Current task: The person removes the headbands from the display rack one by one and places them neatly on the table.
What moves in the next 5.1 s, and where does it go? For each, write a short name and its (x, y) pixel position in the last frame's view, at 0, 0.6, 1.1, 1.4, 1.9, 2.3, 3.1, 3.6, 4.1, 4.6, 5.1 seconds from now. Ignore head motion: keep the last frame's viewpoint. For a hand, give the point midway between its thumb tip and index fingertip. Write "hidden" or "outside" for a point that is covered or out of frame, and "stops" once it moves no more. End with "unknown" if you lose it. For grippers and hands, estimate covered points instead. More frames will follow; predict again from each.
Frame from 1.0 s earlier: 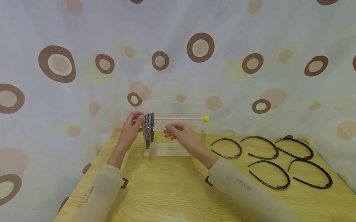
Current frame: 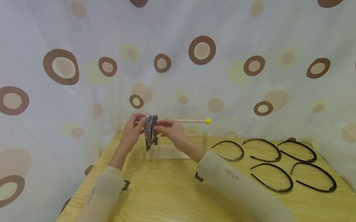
black toothed headband: (155, 129) (162, 120) (192, 117) (228, 140) (237, 175) (234, 173) (237, 174) stops
right hand: (160, 125) (170, 117) (212, 117) (248, 139) (256, 175) (253, 176) (243, 148) (194, 130) (164, 129) (150, 130) (153, 127)

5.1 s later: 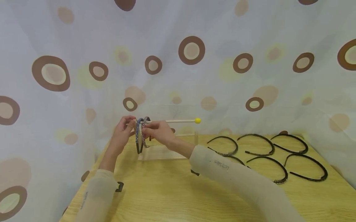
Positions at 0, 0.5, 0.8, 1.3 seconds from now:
pink rhinestone headband: (146, 131) (153, 125) (157, 119) (182, 99)
wooden display rack with yellow knobs: (167, 141) (167, 141) (169, 142) (158, 138)
left hand: (140, 119) (141, 119) (140, 119) (130, 118)
right hand: (148, 129) (156, 123) (162, 116) (195, 98)

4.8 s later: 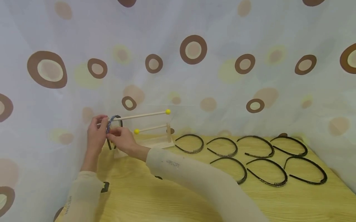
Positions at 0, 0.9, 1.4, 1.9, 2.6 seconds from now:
blue rhinestone headband: (114, 130) (135, 108) (162, 99) (191, 123) (193, 163)
right hand: (114, 134) (140, 112) (169, 104) (196, 130) (197, 169)

